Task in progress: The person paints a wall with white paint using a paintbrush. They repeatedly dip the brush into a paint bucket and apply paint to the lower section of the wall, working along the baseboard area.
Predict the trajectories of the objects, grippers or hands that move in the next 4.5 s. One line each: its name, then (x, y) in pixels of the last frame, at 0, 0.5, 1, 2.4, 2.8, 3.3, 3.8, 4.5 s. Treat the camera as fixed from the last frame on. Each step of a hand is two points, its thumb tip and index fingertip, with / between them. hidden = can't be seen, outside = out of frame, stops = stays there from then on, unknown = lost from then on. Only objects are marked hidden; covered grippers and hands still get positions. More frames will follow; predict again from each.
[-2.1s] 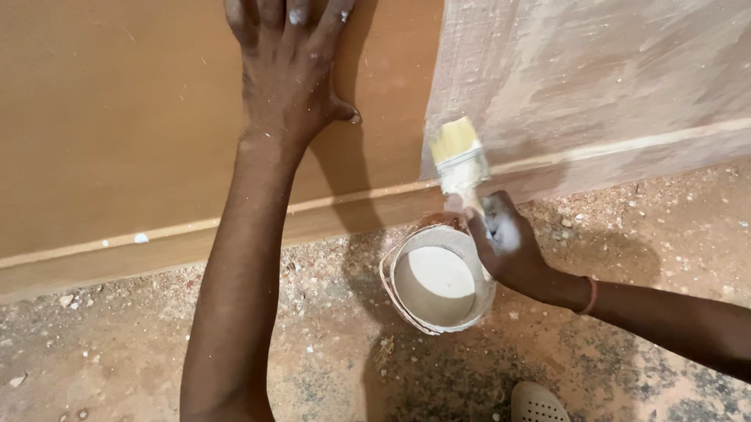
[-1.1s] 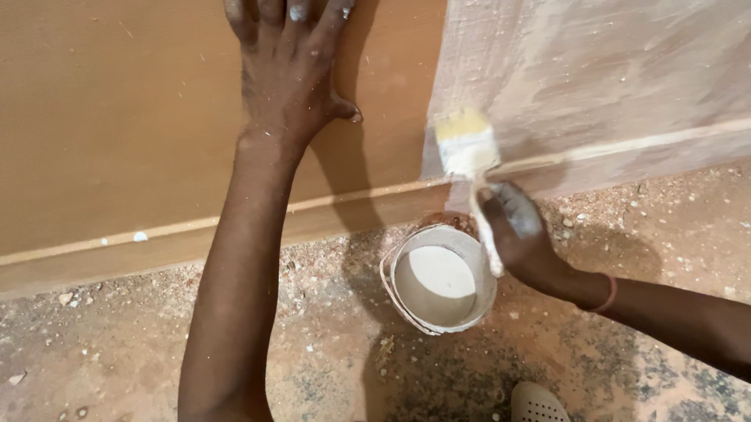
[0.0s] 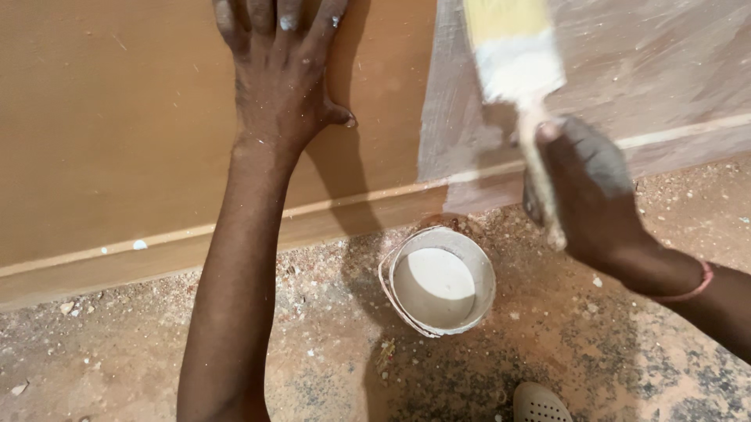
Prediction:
paintbrush with yellow bristles: (521, 73) (463, 192) (477, 180) (481, 182) (532, 87) (484, 179) (529, 81) (478, 123)
left hand: (350, 120)/outside (347, 121)/outside (454, 191)/(403, 41) (572, 233)/(557, 181) (472, 205)/(478, 147) (351, 122)/outside (349, 113)/outside (346, 107)/outside
right hand: (541, 131)/(515, 154) (483, 204)/(468, 212) (498, 207)/(482, 218) (503, 212)/(485, 226) (549, 143)/(526, 158) (501, 201)/(487, 215) (549, 139)/(523, 162) (502, 167)/(485, 183)

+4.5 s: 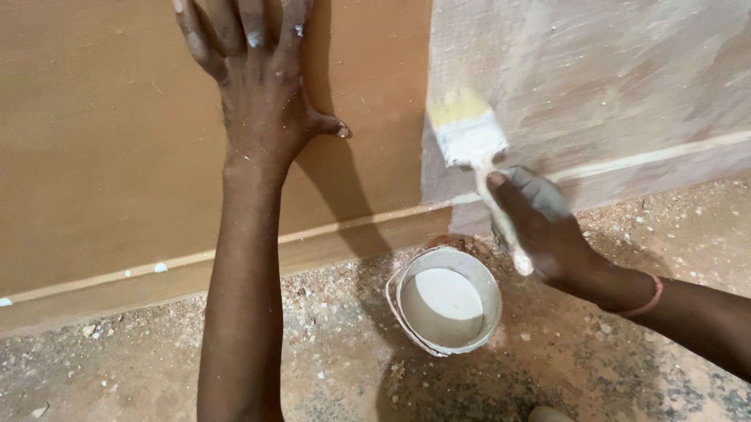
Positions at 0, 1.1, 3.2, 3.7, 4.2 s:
paintbrush with yellow bristles: (473, 143) (454, 181) (431, 270) (451, 300) (495, 258)
right hand: (497, 185)/(483, 199) (458, 217)/(461, 207) (459, 281)/(454, 273) (462, 305)/(457, 288) (516, 262)/(518, 245)

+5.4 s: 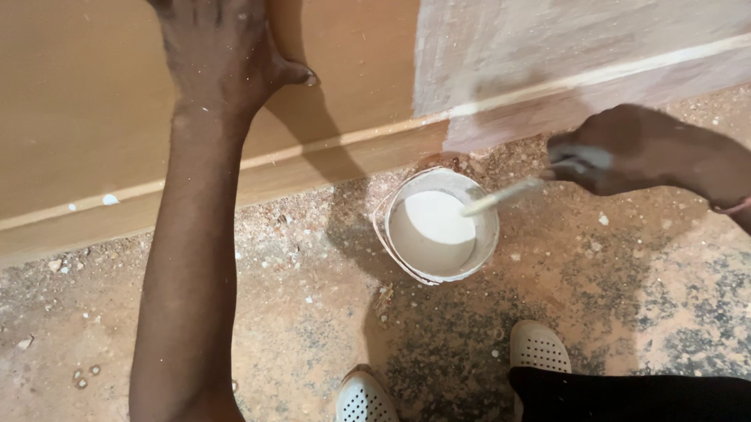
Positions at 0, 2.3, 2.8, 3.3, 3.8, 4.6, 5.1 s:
paintbrush with yellow bristles: (505, 193) (543, 180) (509, 200) (530, 198) (535, 191) (528, 203) (546, 175)
right hand: (551, 181)/(568, 178) (570, 173)/(577, 164) (538, 192)/(564, 204) (560, 187)/(559, 194) (564, 182)/(575, 194) (557, 193)/(563, 206) (575, 166)/(588, 176)

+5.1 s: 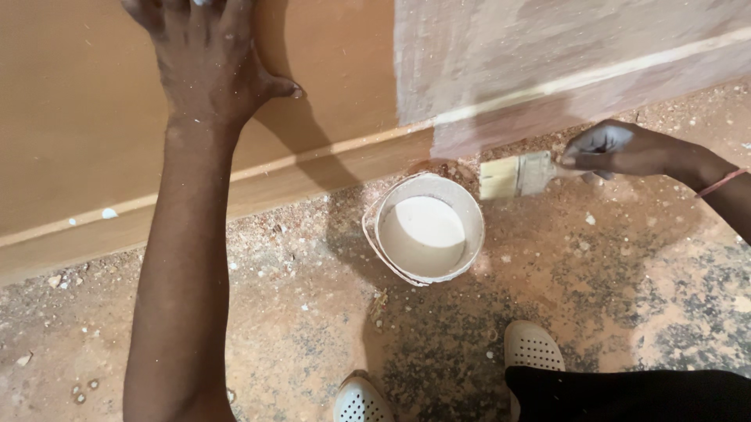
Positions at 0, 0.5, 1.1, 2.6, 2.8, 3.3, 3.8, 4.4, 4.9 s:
paintbrush with yellow bristles: (535, 172) (494, 197) (531, 171) (489, 197) (485, 199) (413, 92) hidden outside outside
left hand: (296, 94)/outside (291, 92)/outside (291, 94)/outside (295, 95)/outside (295, 101)/outside (299, 105)/outside (305, 99)/outside (267, 2)/outside outside
right hand: (562, 163)/(576, 172) (529, 200)/(522, 168) (566, 174)/(563, 150) (525, 173)/(514, 175) (516, 178)/(512, 176) (473, 146)/(428, 141) outside outside outside

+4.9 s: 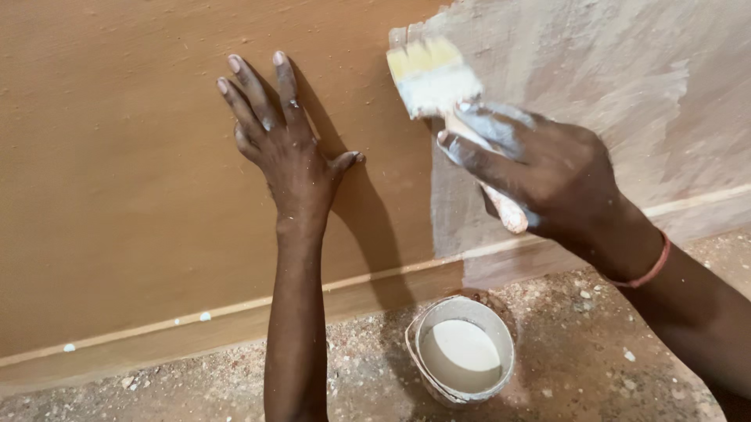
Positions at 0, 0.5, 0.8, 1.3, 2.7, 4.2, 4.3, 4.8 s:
paintbrush with yellow bristles: (442, 91) (453, 56) (474, 55) (446, 134) (431, 176) (428, 59) (436, 46) (481, 50)
left hand: (362, 156)/(276, 62) (357, 168)/(292, 62) (350, 171)/(296, 64) (343, 166)/(291, 61) (341, 162)/(285, 56) (339, 162)/(283, 59) (342, 162)/(286, 57) (347, 163)/(293, 55)
right hand: (470, 152)/(444, 138) (476, 124)/(468, 97) (492, 116)/(479, 99) (480, 181)/(453, 163) (464, 214)/(442, 191) (463, 123)/(455, 109) (464, 105)/(454, 92) (504, 102)/(499, 95)

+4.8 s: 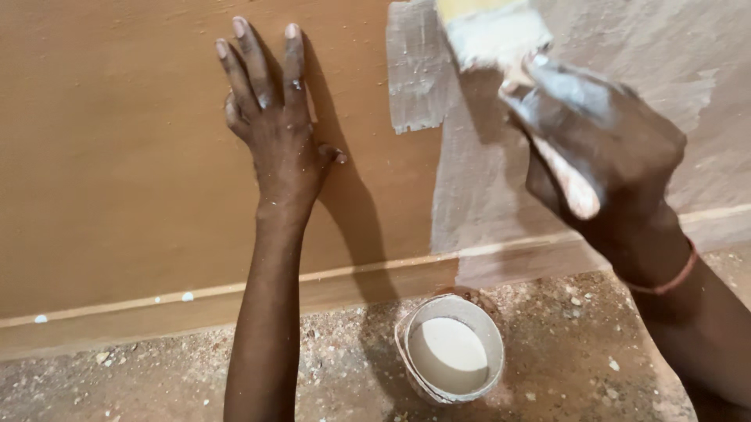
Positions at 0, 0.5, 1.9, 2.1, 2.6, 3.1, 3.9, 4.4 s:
paintbrush with yellow bristles: (501, 41) (533, 61) (433, 96) (428, 164) (454, 106) (434, 118) (421, 100) (417, 81)
left hand: (345, 156)/(294, 35) (343, 155)/(292, 37) (337, 150)/(283, 35) (333, 149)/(288, 41) (340, 147)/(285, 39) (333, 144)/(282, 38) stops
right hand: (521, 100)/(517, 93) (565, 98)/(564, 89) (449, 149)/(431, 126) (448, 204)/(437, 185) (480, 164)/(474, 154) (461, 193)/(443, 174) (442, 171)/(435, 162) (435, 162)/(434, 146)

